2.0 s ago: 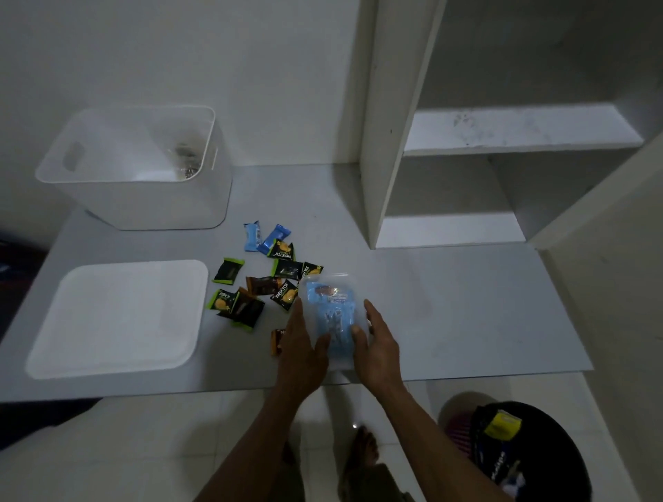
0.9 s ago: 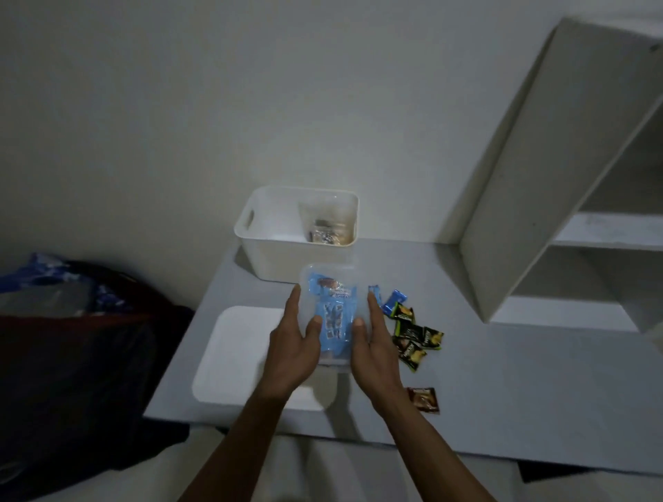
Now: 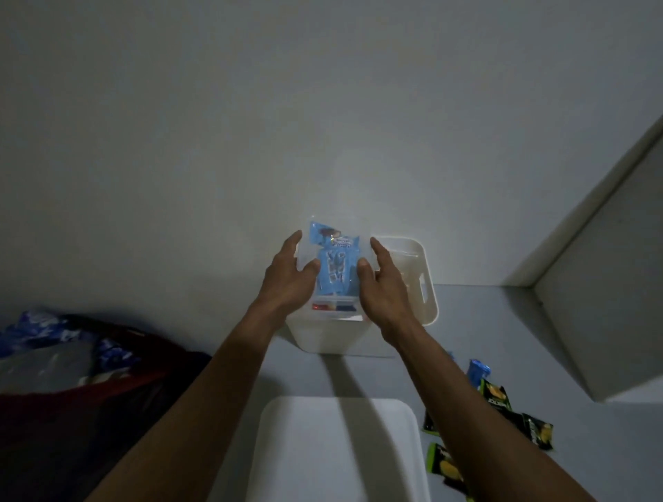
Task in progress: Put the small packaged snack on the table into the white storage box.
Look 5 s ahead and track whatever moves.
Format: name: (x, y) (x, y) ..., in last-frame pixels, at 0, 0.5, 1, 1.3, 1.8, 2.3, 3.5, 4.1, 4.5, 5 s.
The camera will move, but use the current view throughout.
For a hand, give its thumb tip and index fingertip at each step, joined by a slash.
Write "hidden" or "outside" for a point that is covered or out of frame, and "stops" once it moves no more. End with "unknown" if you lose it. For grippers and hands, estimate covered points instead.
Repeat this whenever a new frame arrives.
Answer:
clear plastic container with blue snacks: (336, 267) (327, 295) (327, 296) (326, 296) (326, 286) stops
bunch of black and green snack packets: (445, 466) (445, 466) (445, 466) (445, 466) (445, 466) (445, 466) (447, 460) (456, 491) (475, 492) (468, 424)
bunch of black and brown Nextar snack packets: (528, 429) (528, 429) (528, 429) (528, 429) (528, 429) (528, 429) (530, 469) (540, 497) (549, 487) (555, 421)
left hand: (316, 257)/(299, 229) (320, 293)/(299, 271) (321, 301)/(302, 272) (321, 295)/(311, 274) (341, 302)/(332, 284) (466, 454)/(439, 415) (490, 473)/(463, 445) (495, 495)/(474, 486) (507, 492)/(490, 473) (513, 425)/(487, 398)
right hand: (365, 256)/(373, 236) (341, 291)/(351, 275) (336, 303)/(351, 279) (332, 301)/(342, 282) (400, 308)/(410, 289) (559, 470)/(577, 450) (523, 496)/(522, 441) (535, 489)/(538, 471) (542, 477)/(548, 449) (550, 416)/(566, 383)

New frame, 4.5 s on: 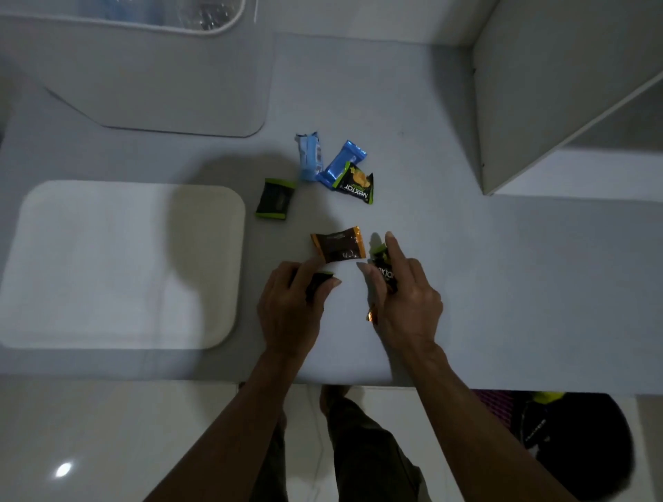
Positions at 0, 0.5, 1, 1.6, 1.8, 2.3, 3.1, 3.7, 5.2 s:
bunch of black and green snack packets: (313, 284) (268, 197) outside (158, 17) (181, 50) (181, 50) (181, 50) (181, 50) hidden
bunch of black and brown Nextar snack packets: (383, 275) (381, 186) outside outside (159, 21) hidden hidden hidden hidden
light blue and black-green snack packet pair: (309, 156) (309, 156) (309, 156) (309, 156) (309, 156) (309, 156) (310, 151) (292, 163) outside
bunch of blue, black and brown snack packets: (348, 173) (348, 173) (348, 173) (348, 173) (348, 173) (348, 173) (348, 173) (350, 171) outside
left hand: (331, 280)/(316, 262) (294, 179)/(250, 133) outside outside outside outside (308, 173)/(311, 148) (306, 161)/(297, 153) outside
right hand: (371, 263)/(393, 237) (362, 170)/(407, 120) outside outside outside outside (327, 202)/(353, 175) (328, 167)/(347, 163) outside

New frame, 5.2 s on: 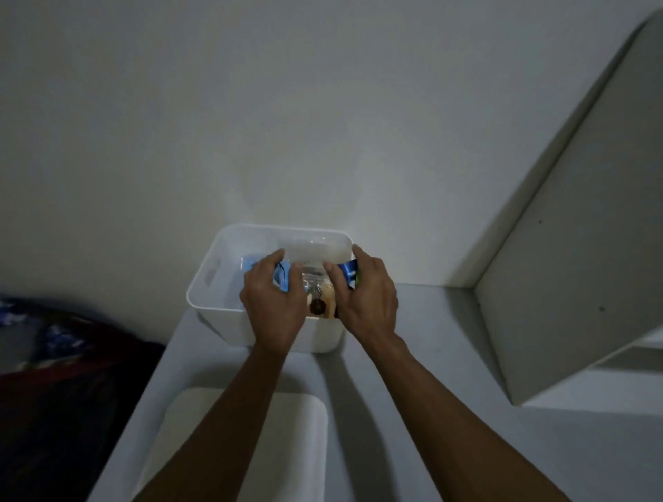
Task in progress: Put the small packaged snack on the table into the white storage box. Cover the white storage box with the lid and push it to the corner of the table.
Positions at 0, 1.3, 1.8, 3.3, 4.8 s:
white box lid: (254, 447) (254, 447) (254, 447) (206, 412) (277, 272)
bunch of blue, black and brown snack packets: (349, 273) (301, 338) hidden hidden hidden
left hand: (295, 264)/(282, 253) (249, 364)/(235, 339) outside/(143, 500) (115, 466)/(73, 401) (241, 286)/(205, 265)
right hand: (332, 264)/(356, 244) (329, 358)/(354, 331) outside (260, 483)/(327, 464) (317, 281)/(355, 274)

